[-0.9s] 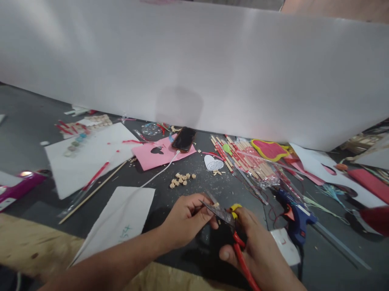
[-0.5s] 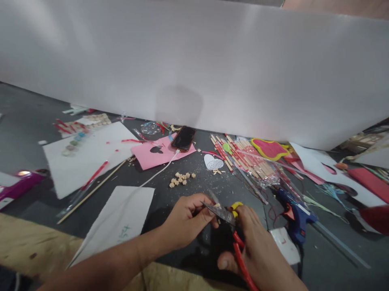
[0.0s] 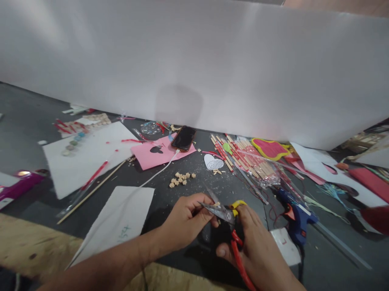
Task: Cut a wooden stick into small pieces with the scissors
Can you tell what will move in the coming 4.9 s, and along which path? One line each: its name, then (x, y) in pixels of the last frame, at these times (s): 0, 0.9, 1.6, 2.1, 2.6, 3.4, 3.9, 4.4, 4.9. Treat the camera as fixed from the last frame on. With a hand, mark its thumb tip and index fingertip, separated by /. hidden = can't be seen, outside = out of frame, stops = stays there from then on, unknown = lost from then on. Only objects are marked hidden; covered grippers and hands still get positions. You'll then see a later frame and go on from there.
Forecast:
thin wooden stick: (216, 206) (216, 207) (215, 207) (215, 209) (212, 218) (212, 215) (212, 215) (213, 215) (215, 206)
right hand: (219, 245)/(230, 209) (223, 235)/(231, 216) (222, 234)/(230, 219) (214, 251)/(230, 215) (222, 233)/(232, 218) (223, 231)/(235, 221) (218, 248)/(233, 219) (223, 233)/(231, 223) (223, 231)/(233, 217)

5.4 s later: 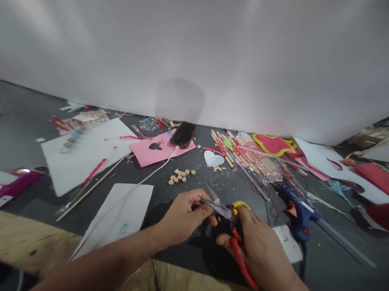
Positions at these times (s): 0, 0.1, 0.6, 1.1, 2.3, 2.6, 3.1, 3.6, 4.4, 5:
thin wooden stick: (215, 203) (216, 204) (215, 203) (215, 204) (214, 200) (214, 202) (215, 201) (214, 202) (213, 210) (213, 213)
left hand: (214, 205)/(212, 212) (214, 205)/(213, 212) (216, 208)/(214, 213) (213, 206)/(212, 215) (214, 201)/(210, 208) (213, 204)/(211, 211) (216, 202)/(213, 210) (215, 208)/(214, 212) (215, 215)/(215, 221) (216, 211)/(216, 219)
right hand: (219, 234)/(232, 219) (219, 232)/(232, 219) (220, 231)/(227, 224) (216, 244)/(231, 218) (223, 228)/(231, 218) (217, 245)/(233, 219) (224, 225)/(231, 218) (227, 222)/(231, 219) (215, 242)/(229, 214) (226, 227)/(230, 219)

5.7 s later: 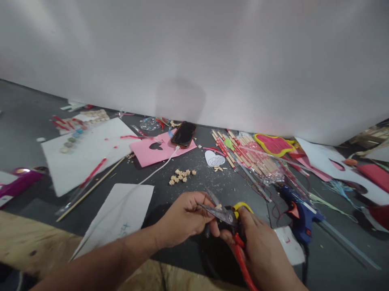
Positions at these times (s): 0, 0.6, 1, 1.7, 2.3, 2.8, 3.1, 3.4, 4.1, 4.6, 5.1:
thin wooden stick: (213, 217) (214, 213) (215, 208) (216, 211) (217, 205) (216, 209) (216, 209) (214, 213) (217, 207) (216, 207) (214, 215)
left hand: (218, 215)/(215, 214) (220, 206)/(216, 216) (220, 206)/(216, 213) (216, 216)/(217, 218) (219, 210)/(213, 213) (217, 212)/(214, 218) (218, 212)/(215, 218) (216, 214)/(214, 222) (217, 210)/(211, 219) (217, 210)/(215, 219) (218, 214)/(213, 218)
right hand: (226, 228)/(232, 218) (227, 228)/(235, 209) (227, 227)/(233, 210) (227, 230)/(231, 213) (229, 226)/(232, 219) (224, 235)/(233, 213) (227, 235)/(233, 218) (221, 241)/(234, 218) (221, 234)/(231, 216) (222, 234)/(233, 224) (224, 232)/(234, 221)

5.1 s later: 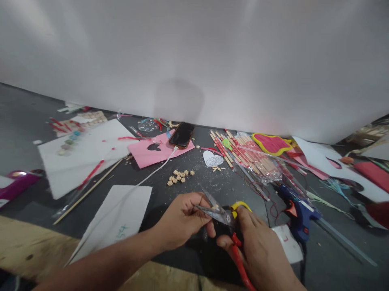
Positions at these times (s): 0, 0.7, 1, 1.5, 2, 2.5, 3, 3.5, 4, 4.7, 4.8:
red and yellow scissors: (232, 223) (232, 223) (231, 221) (232, 222) (233, 228) (233, 221) (232, 226) (232, 229) (233, 231) (232, 224) (231, 226)
thin wooden stick: (211, 215) (214, 205) (212, 208) (213, 206) (215, 205) (214, 206) (215, 206) (215, 206) (215, 208) (213, 209) (212, 208)
right hand: (222, 232)/(232, 220) (222, 232)/(232, 224) (221, 233)/(233, 219) (224, 232)/(231, 218) (222, 234)/(232, 228) (219, 236)/(233, 217) (223, 234)/(233, 228) (223, 236)/(232, 240) (222, 240)/(233, 249) (221, 233)/(232, 220) (221, 233)/(231, 226)

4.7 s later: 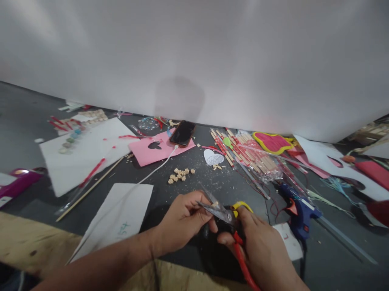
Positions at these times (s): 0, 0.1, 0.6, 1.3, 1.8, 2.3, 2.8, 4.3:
left hand: (214, 207)/(212, 216) (215, 207)/(212, 217) (216, 209)/(212, 219) (214, 208)/(213, 215) (216, 211)/(215, 219) (216, 210)/(215, 217) (213, 210)/(213, 222) (218, 214)/(213, 214)
right hand: (221, 231)/(233, 218) (222, 231)/(231, 224) (217, 237)/(227, 228) (220, 241)/(233, 220) (224, 228)/(233, 210) (223, 230)/(232, 223) (218, 235)/(233, 220) (216, 244)/(233, 217)

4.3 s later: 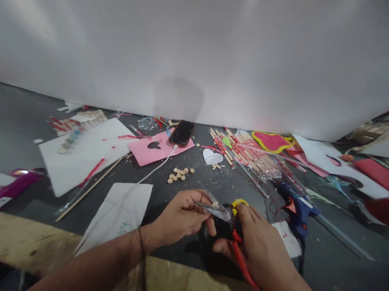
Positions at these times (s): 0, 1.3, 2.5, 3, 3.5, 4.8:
red and yellow scissors: (231, 220) (231, 228) hidden hidden (253, 236) hidden
thin wooden stick: (211, 210) (215, 205) hidden (178, 228) (184, 220) (186, 217)
left hand: (217, 212)/(212, 213) (212, 207)/(211, 217) (212, 196)/(207, 204) (210, 202)/(209, 201) (213, 194)/(207, 198) (211, 195)/(208, 195)
right hand: (215, 242)/(232, 215) (223, 236)/(234, 247) unknown

